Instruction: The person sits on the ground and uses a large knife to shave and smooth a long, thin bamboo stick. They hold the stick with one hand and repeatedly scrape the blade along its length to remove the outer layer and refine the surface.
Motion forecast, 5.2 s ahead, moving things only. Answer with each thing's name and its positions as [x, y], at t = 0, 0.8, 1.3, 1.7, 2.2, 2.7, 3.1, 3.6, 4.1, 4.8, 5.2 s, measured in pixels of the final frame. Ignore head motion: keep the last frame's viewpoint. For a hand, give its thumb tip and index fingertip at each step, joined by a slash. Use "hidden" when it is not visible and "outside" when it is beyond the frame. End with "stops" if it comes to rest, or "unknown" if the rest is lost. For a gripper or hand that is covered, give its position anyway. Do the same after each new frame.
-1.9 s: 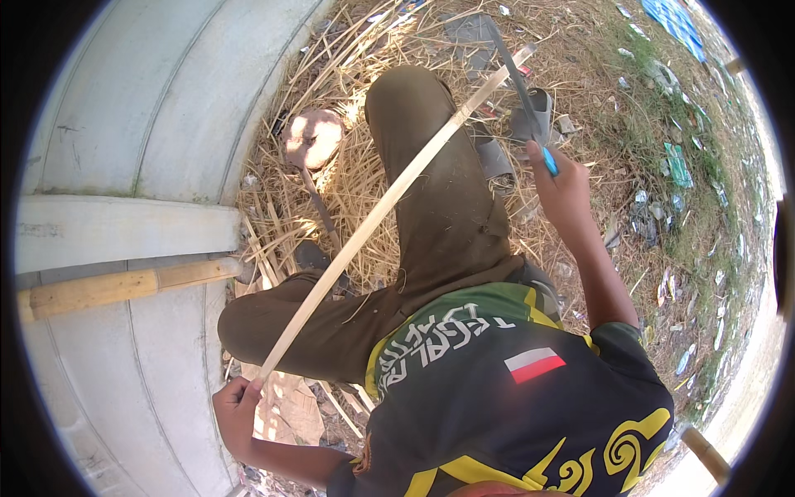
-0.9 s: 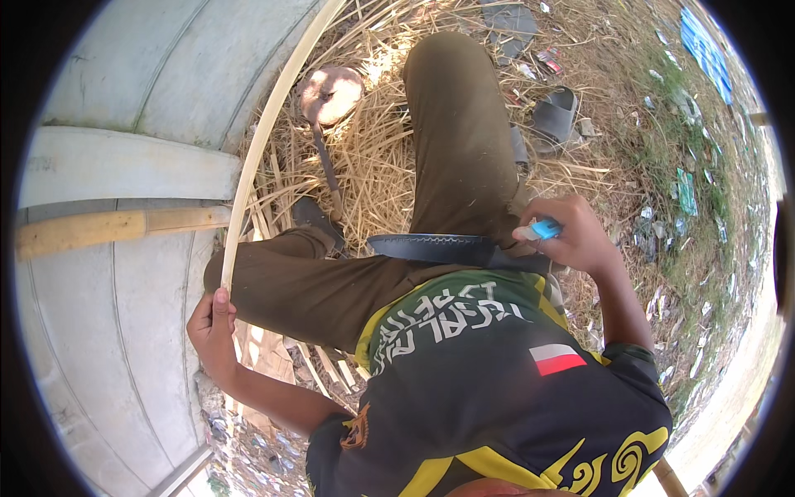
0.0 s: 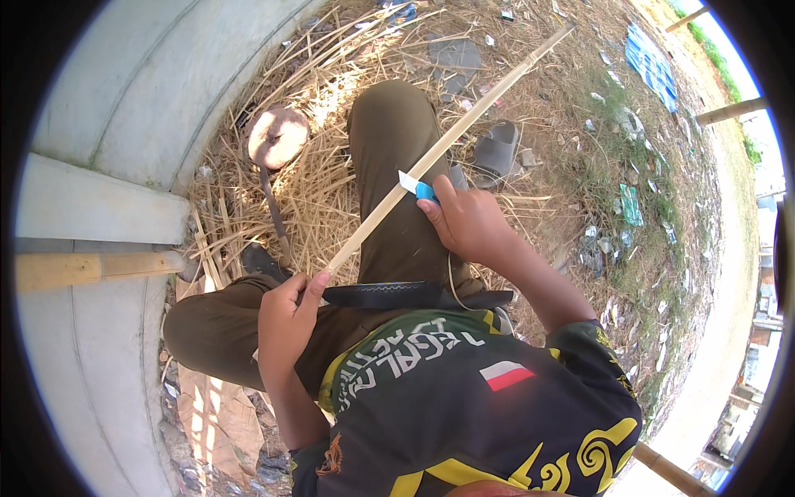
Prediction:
long thin bamboo strip: [410, 178] [394, 204] [354, 254] [366, 233] [403, 196] [406, 197] [397, 203] [399, 207] [359, 241] [409, 197] [409, 194]
small blue utility cutter: [424, 191] [424, 184] [430, 177] [434, 174] [428, 191] [430, 185] [423, 194] [433, 176] [453, 148] [437, 177] [460, 120]
left hand: [325, 273]/[308, 303] [298, 344]/[292, 365] [235, 437]/[237, 452] [245, 399]/[245, 414] [368, 245]/[342, 266] [381, 246]/[363, 273] [355, 286]/[334, 300] [349, 312]/[330, 328] [249, 406]/[232, 420] [354, 305]/[336, 321] [355, 330]/[338, 350]
right hand: [422, 206]/[444, 202] [424, 196]/[443, 195] [424, 190]/[444, 189] [436, 179]/[450, 200] [428, 204]/[449, 201] [424, 200]/[447, 201] [419, 206]/[440, 203] [429, 185]/[448, 195] [451, 151]/[457, 165] [432, 192]/[453, 187] [459, 129]/[471, 138]

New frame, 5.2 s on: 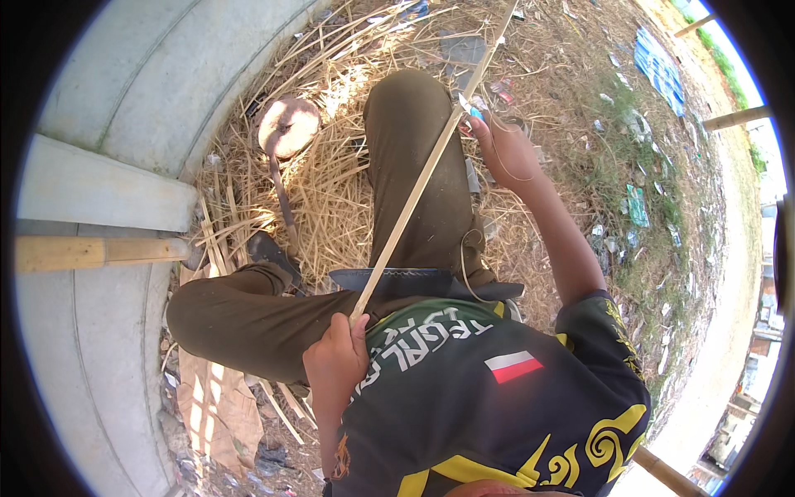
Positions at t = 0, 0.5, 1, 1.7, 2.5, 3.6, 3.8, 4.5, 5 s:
long thin bamboo strip: [422, 181] [429, 163] [432, 177] [401, 150] [421, 171] [415, 160] [414, 162] [411, 143] [406, 165]
small blue utility cutter: [473, 112] [494, 63] [451, 175] [523, 75] [452, 130] [445, 146] [447, 133] [498, 41] [445, 97]
left hand: [364, 317]/[346, 337] [352, 329]/[337, 349] [361, 321]/[345, 338] [353, 323]/[343, 343] [373, 298]/[362, 326] [367, 299]/[357, 322] [367, 298]/[358, 320] [358, 316]/[349, 337] [361, 313]/[351, 336]
right hand: [473, 120]/[484, 130] [493, 68]/[494, 83] [450, 183]/[471, 178] [518, 83]/[520, 104] [445, 144]/[473, 148] [443, 155]/[469, 156] [443, 146]/[470, 144] [498, 48]/[501, 71] [444, 108]/[460, 109]

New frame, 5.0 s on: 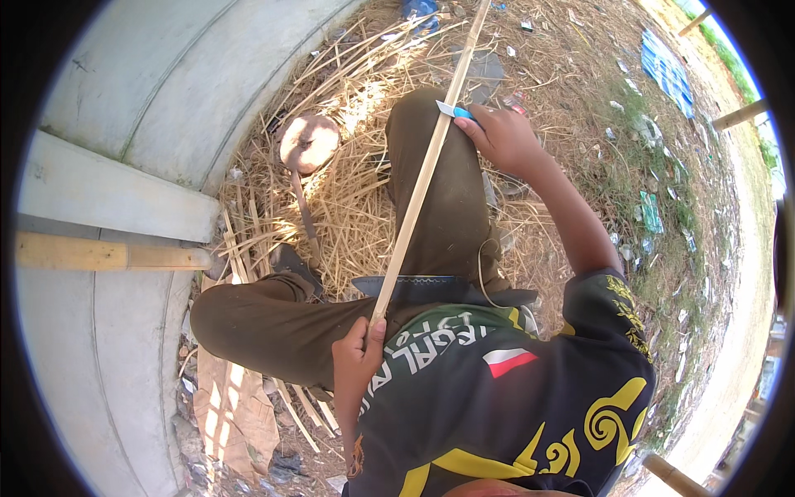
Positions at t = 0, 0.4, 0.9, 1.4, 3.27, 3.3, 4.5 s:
long thin bamboo strip: [425, 178] [413, 167] [405, 157] [433, 164] [440, 180] [437, 182] [424, 187]
small blue utility cutter: [460, 113] [471, 61] [438, 102] [497, 71] [484, 102] [481, 102] [450, 186]
left hand: [381, 319]/[371, 341] [377, 321]/[371, 345] [367, 316]/[360, 336] [372, 322]/[360, 345] [406, 262]/[402, 255] [404, 262]/[401, 256] [387, 295]/[386, 302]
right hand: [459, 124]/[475, 124] [464, 69]/[480, 80] [438, 111]/[458, 112] [491, 80]/[507, 97] [486, 109]/[503, 124] [489, 105]/[504, 121] [455, 196]/[478, 190]

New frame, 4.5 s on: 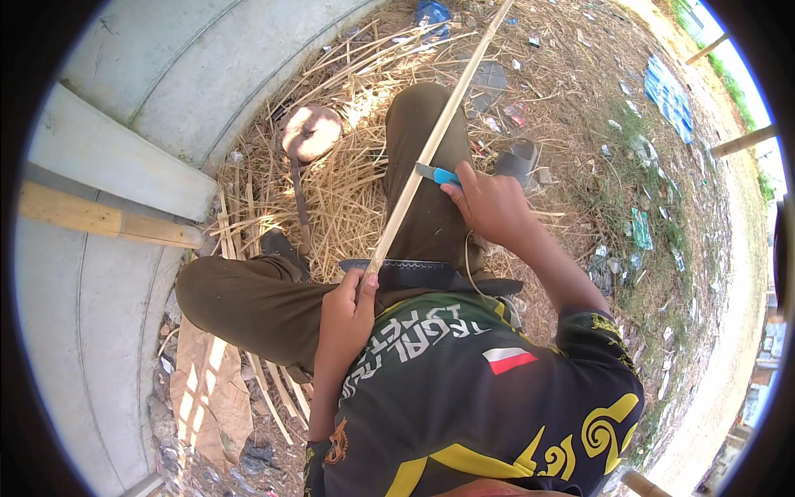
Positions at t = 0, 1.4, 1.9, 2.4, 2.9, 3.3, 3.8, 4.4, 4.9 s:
long thin bamboo strip: [417, 175] [414, 183] [399, 151] [430, 186] [434, 190] [430, 200] [422, 209] [418, 218] [418, 229]
small blue utility cutter: [442, 176] [449, 134] [507, 81] [491, 122] [453, 167] [454, 194] [451, 202] stops
left hand: [373, 276]/[371, 285] [370, 299]/[367, 309] [356, 308]/[355, 321] [349, 310]/[341, 320] [422, 217]/[414, 239] [423, 210]/[418, 234] [413, 222]/[411, 242] [405, 242]/[402, 265] [392, 276]/[392, 298]
right hand: [447, 186]/[470, 183] [446, 145]/[470, 145] [499, 86]/[499, 105] [465, 120]/[468, 138] [453, 176]/[472, 182] [455, 205]/[474, 205] [447, 213]/[472, 212] stops

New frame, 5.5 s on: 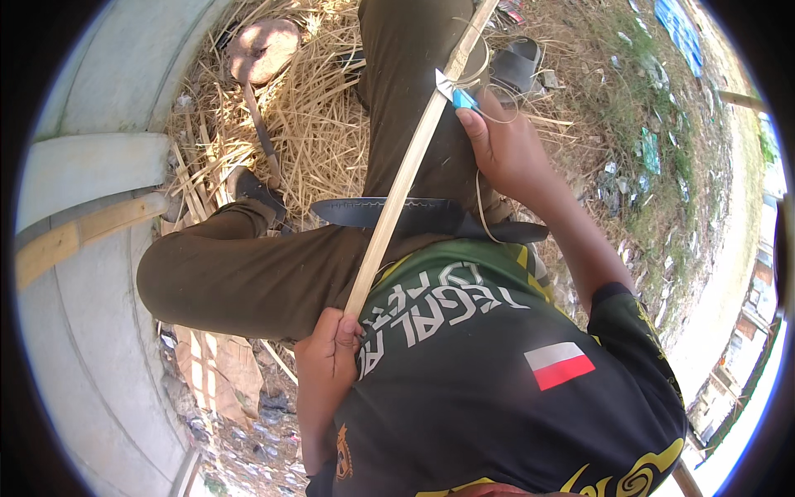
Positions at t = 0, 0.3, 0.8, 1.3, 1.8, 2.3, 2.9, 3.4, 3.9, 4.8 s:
long thin bamboo strip: [407, 171] [407, 153] [404, 151] [401, 155] [407, 153] [351, 141] [350, 118] [401, 125] [404, 115] [411, 106]
large black knife: [427, 216] [427, 216] [427, 216] [427, 216] [427, 216] [413, 208] [414, 161] [399, 89] [437, 35] outside
small blue utility cutter: [461, 98] [460, 96] [445, 113] [451, 102] [465, 99] [455, 227] [483, 199] [462, 140] [490, 105] [561, 75]
left hand: [348, 312]/[353, 331] [349, 286]/[352, 304] [355, 261]/[359, 283] [342, 309]/[347, 329] [333, 309]/[341, 325] [323, 233]/[339, 246] [328, 228]/[344, 246] [355, 226]/[363, 247] stops
right hand: [458, 112]/[481, 118] [457, 113]/[481, 115] [440, 130]/[474, 126] [448, 118]/[472, 113] [471, 115]/[484, 138] [469, 240]/[482, 213] [476, 191]/[498, 171] [472, 130]/[488, 111] [496, 99]/[513, 93] [537, 62]/[548, 62]

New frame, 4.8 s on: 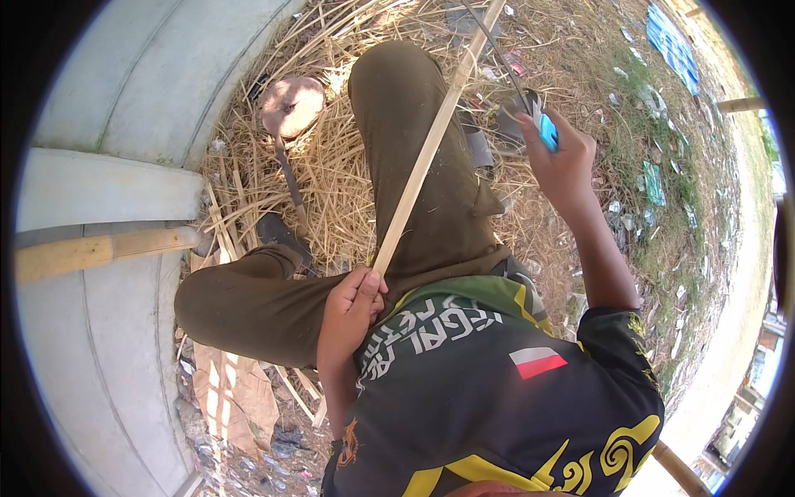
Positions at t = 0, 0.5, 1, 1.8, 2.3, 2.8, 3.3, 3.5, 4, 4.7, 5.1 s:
long thin bamboo strip: [421, 166] [399, 186] [373, 212] [369, 217] [375, 211] [383, 197] [380, 201] [383, 197] [400, 186] [396, 198] [393, 199]
large black knife: [502, 60] [548, 81] [507, 108] [417, 142] [432, 141] [486, 109] [527, 97] [417, 175] [399, 204] [415, 176] [505, 45]
small blue utility cutter: [545, 129] [584, 142] [556, 202] [499, 203] [503, 195] [540, 216] [562, 220] [488, 229] [459, 242] [483, 221] [541, 101]
left hand: [374, 272]/[381, 292] [340, 293]/[347, 313] [305, 322]/[311, 344] [305, 314]/[309, 336] [307, 310]/[310, 333] [309, 308]/[311, 330] [308, 308]/[310, 330] [314, 306]/[317, 328] [333, 305]/[335, 327] [330, 305]/[334, 327] [325, 313]/[329, 332]
right hand: [523, 120]/[534, 118] [557, 122]/[535, 149] [509, 185]/[506, 192] [492, 205]/[491, 196] [489, 203]/[495, 202] [499, 196]/[501, 193] [508, 199]/[512, 201] [471, 223]/[499, 215] [454, 206]/[495, 205] [478, 186]/[508, 181] [522, 106]/[543, 119]

